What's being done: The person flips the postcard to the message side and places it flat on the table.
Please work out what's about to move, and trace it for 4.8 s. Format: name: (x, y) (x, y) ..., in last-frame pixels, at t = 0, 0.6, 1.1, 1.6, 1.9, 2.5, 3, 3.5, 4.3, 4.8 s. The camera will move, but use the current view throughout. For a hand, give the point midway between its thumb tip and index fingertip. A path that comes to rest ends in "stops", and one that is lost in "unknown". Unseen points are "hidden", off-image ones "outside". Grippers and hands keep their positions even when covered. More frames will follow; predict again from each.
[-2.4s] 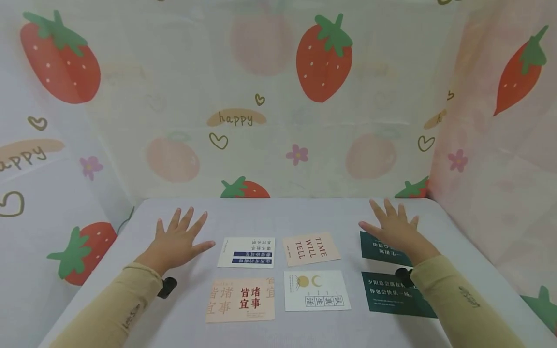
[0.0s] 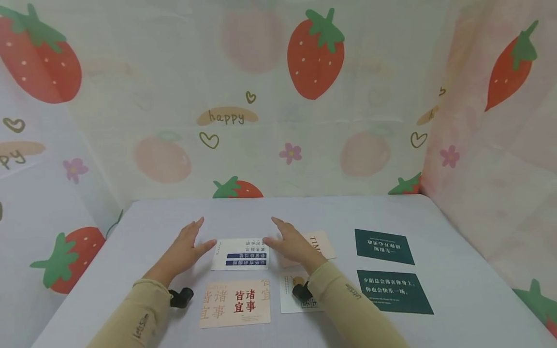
right hand: (265, 224) (263, 228) (262, 231) (262, 233) (261, 233) (262, 234) (262, 235) (264, 235) (267, 236) (269, 238)

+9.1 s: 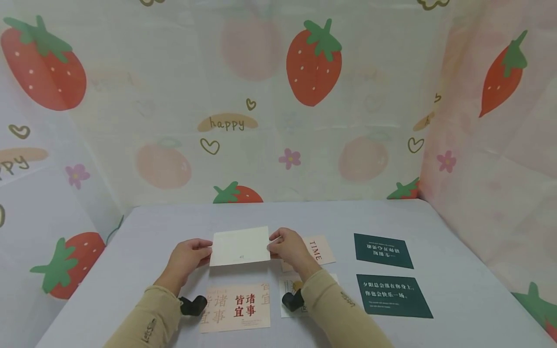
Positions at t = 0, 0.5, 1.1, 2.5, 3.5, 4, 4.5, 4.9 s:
white postcard with blue stripes: (240, 246) (240, 248) (239, 254) (239, 258) stops
left hand: (213, 241) (212, 244) (212, 246) (211, 248) (211, 244) (222, 238) (235, 234) (247, 233)
right hand: (266, 239) (265, 241) (265, 247) (264, 254) (269, 248) (281, 240) (298, 234) (310, 234)

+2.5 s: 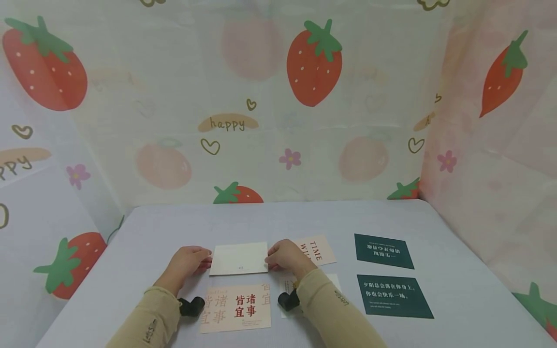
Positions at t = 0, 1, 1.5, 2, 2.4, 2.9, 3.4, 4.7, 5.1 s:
left hand: (211, 248) (212, 244) (222, 238) (236, 234) (247, 233) (260, 235) (271, 241) stops
right hand: (265, 254) (269, 248) (281, 240) (299, 235) (310, 234) (321, 235) (324, 236) (322, 239) (323, 243)

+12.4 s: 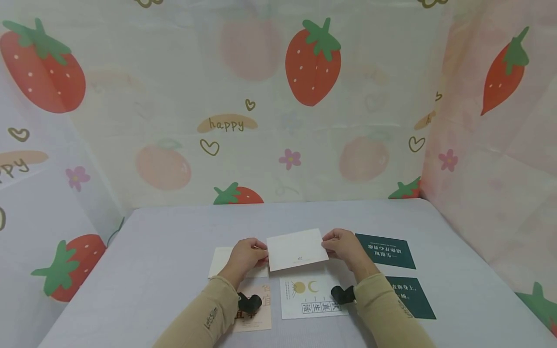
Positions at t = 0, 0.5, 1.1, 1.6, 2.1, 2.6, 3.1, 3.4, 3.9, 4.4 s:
left hand: (266, 245) (266, 245) (267, 248) (267, 249) (267, 248) (267, 248) (270, 243) (277, 240) (289, 238) (302, 242)
right hand: (316, 236) (316, 241) (317, 244) (317, 244) (319, 244) (318, 246) (330, 239) (340, 236) (362, 235) (382, 237)

